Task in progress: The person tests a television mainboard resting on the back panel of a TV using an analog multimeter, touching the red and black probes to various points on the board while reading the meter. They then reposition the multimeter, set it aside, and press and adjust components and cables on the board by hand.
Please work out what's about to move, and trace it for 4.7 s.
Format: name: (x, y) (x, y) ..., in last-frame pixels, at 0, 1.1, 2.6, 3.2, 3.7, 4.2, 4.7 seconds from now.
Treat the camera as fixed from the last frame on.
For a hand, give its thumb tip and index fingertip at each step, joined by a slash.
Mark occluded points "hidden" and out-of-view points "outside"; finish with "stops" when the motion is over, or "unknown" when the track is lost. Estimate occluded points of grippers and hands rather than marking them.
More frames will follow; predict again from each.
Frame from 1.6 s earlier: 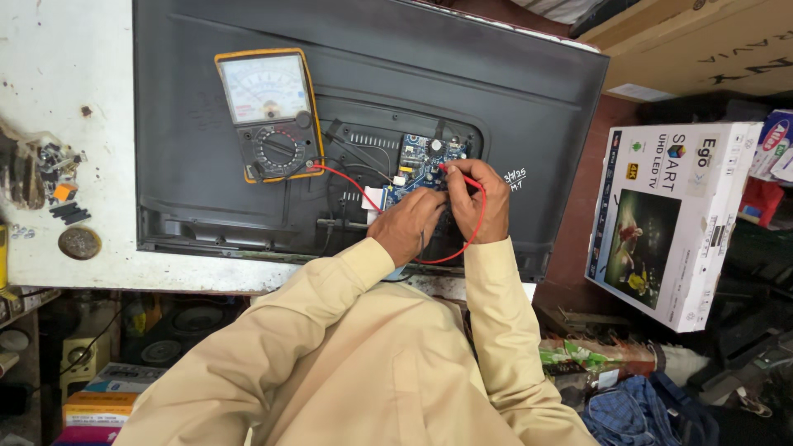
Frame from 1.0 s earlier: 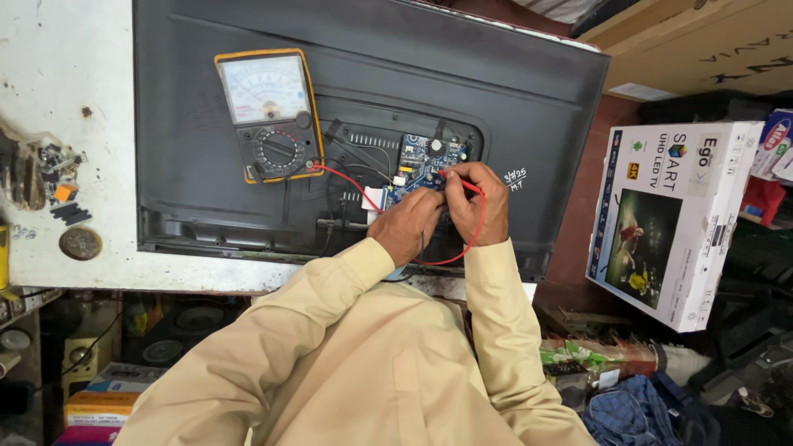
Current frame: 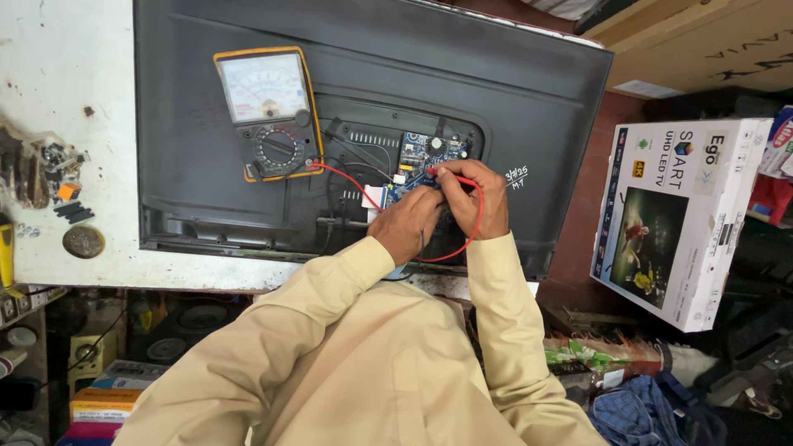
red multimeter probe: (447, 175) (446, 174) (447, 172) (447, 172) (448, 169) (491, 180) (486, 244)
left hand: (439, 212)/(444, 197) (438, 212)/(443, 196) (438, 212)/(442, 198) (437, 212)/(441, 199) (443, 204)/(446, 194) (442, 208)/(448, 191) (442, 193)/(444, 178)
right hand: (445, 171)/(439, 166) (442, 170)/(440, 166) (443, 168)/(441, 162) (445, 168)/(441, 163) (447, 164)/(443, 159) (503, 185)/(493, 172) (488, 243)/(489, 230)

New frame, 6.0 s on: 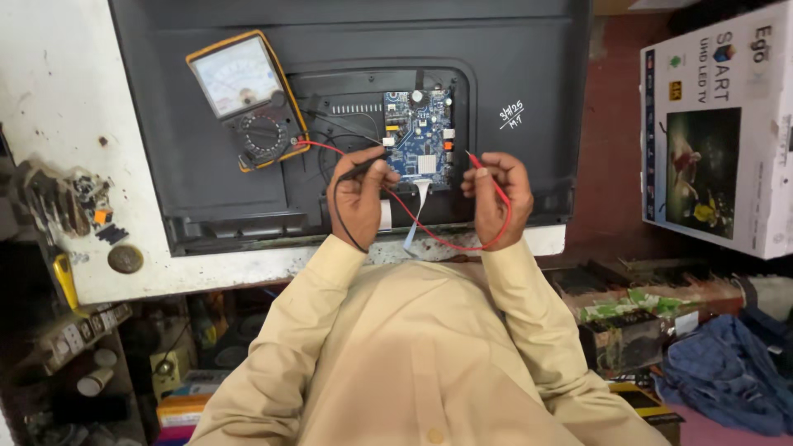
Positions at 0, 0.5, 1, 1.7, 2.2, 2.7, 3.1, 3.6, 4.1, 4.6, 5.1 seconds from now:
red multimeter probe: (484, 173) (454, 168) (451, 169) (446, 161) stops
black multimeter probe: (369, 162) (398, 163) (407, 164) stops
left hand: (380, 166)/(379, 152) (411, 163)/(410, 148) (417, 166)/(418, 147) (414, 168)/(417, 150) (416, 167)/(418, 149) (417, 168)/(418, 149) (417, 168)/(418, 150) (417, 165)/(416, 148) stops
right hand: (484, 170)/(485, 158) (452, 171)/(455, 164) (448, 171)/(452, 160) (442, 161)/(443, 145) (439, 159)/(440, 146) stops

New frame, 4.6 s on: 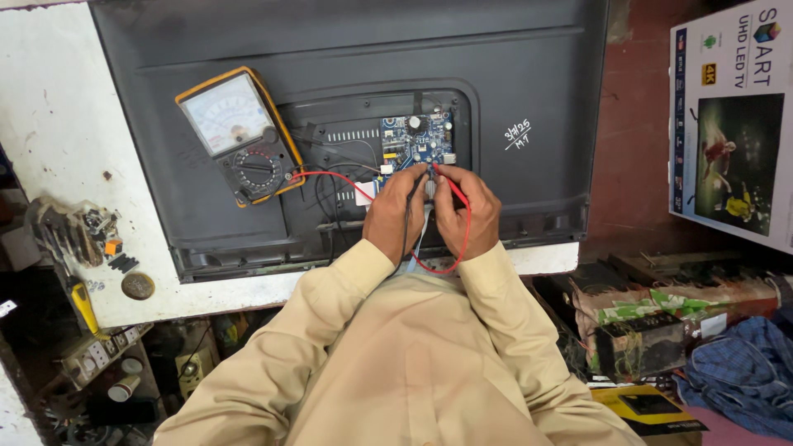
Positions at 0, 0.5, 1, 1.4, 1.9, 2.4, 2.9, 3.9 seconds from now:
red multimeter probe: (446, 180) (446, 180) (447, 179) (447, 178) (468, 185) (462, 164) (453, 150) (458, 151)
black multimeter probe: (416, 183) (416, 182) (415, 179) (415, 176) (418, 180) (430, 178) stops
left hand: (423, 186)/(422, 170) (423, 181)/(422, 167) (423, 178)/(423, 166) (422, 177)/(422, 164) (429, 180)/(431, 162) (438, 180)/(438, 162) stops
right hand: (443, 177)/(444, 166) (443, 177)/(444, 168) (443, 175)/(444, 166) (442, 174)/(443, 165) (469, 188)/(469, 178) (464, 170)/(464, 155) (452, 159)/(453, 142) (455, 168)/(459, 147)

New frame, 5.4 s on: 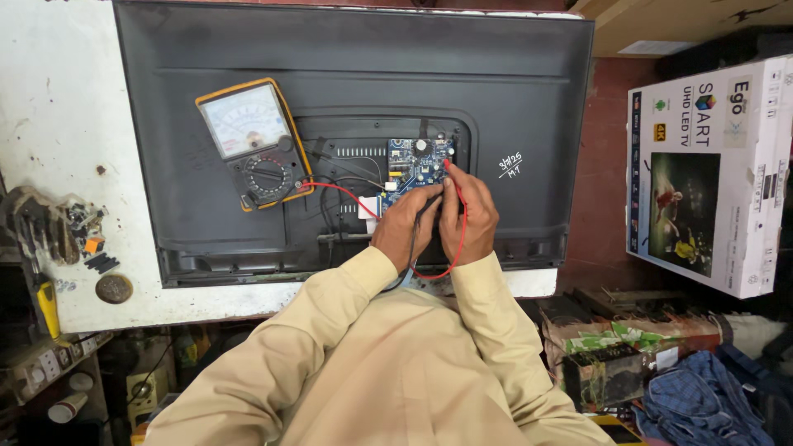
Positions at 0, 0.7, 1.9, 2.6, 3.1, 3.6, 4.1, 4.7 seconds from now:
red multimeter probe: (451, 172) (452, 172) (450, 167) (450, 165) (448, 164) (449, 163) (465, 163) (468, 160)
left hand: (436, 205)/(438, 186) (436, 206)/(438, 188) (436, 208)/(438, 188) (436, 207)/(438, 188) (436, 207)/(438, 188) (436, 207)/(438, 187) (449, 182)/(452, 164) (451, 181)/(453, 176)
right hand: (451, 181)/(451, 164) (451, 179)/(452, 164) (450, 173)/(450, 159) (450, 170)/(449, 156) (449, 170)/(449, 155) (449, 170)/(449, 156) (459, 171)/(457, 163) (470, 145)/(461, 135)

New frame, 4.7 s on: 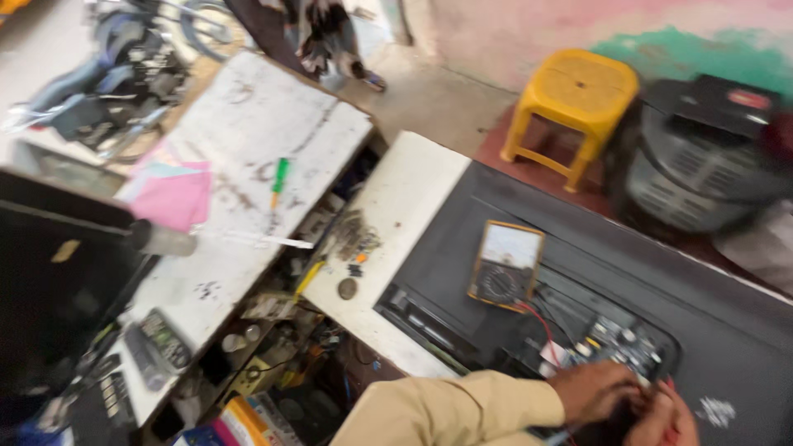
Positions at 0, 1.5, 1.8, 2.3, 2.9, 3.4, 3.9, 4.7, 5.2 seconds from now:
red multimeter probe: (665, 394) (621, 426) (681, 419) (663, 408) stops
black multimeter probe: (626, 394) (605, 430) (651, 399) (642, 395) (632, 391) stops
purple banknotes: hidden hidden (496, 215) (496, 215) outside outside outside outside hidden
left hand: (655, 393)/(656, 391) (579, 439)/(590, 422) (533, 375)/(536, 370) (509, 382)/(509, 379) (486, 340)/(483, 340) (515, 279)/(479, 243) (527, 277)/(482, 228) (486, 261)/(468, 237) (506, 259)/(491, 236)
right hand: (680, 378)/(671, 365) (604, 435)/(613, 423) (655, 415)/(658, 400) (618, 389)/(594, 375) outside outside outside outside outside

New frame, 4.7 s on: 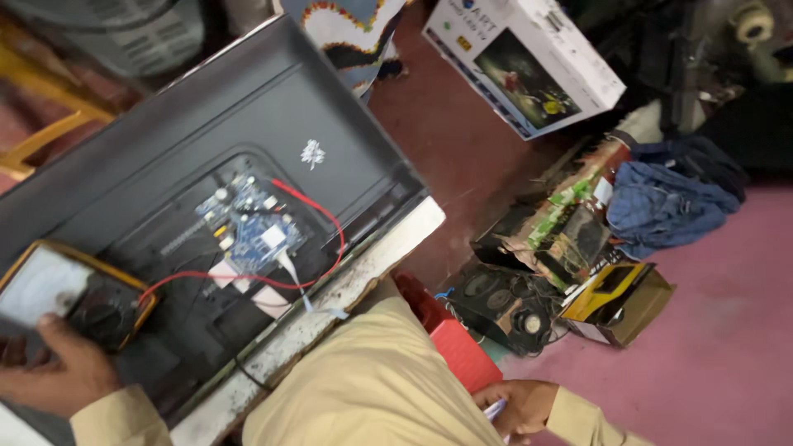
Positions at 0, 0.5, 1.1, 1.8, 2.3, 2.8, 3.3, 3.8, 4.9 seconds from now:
left hand: (50, 316)/outside (55, 290)/outside (81, 250)/outside (82, 257)/(1, 248) (74, 260)/outside (135, 237)/(61, 229) (251, 194)/(207, 173) (278, 198)/(240, 178) (208, 275)/(160, 277)
right hand: (493, 438)/(466, 426) (452, 391)/(440, 371) (426, 370)/(413, 353) (424, 369)/(406, 355) (433, 409)/(411, 397) (470, 435)/(445, 425) (517, 364)/(494, 361) (521, 268)/(517, 265) (444, 338)/(444, 329)

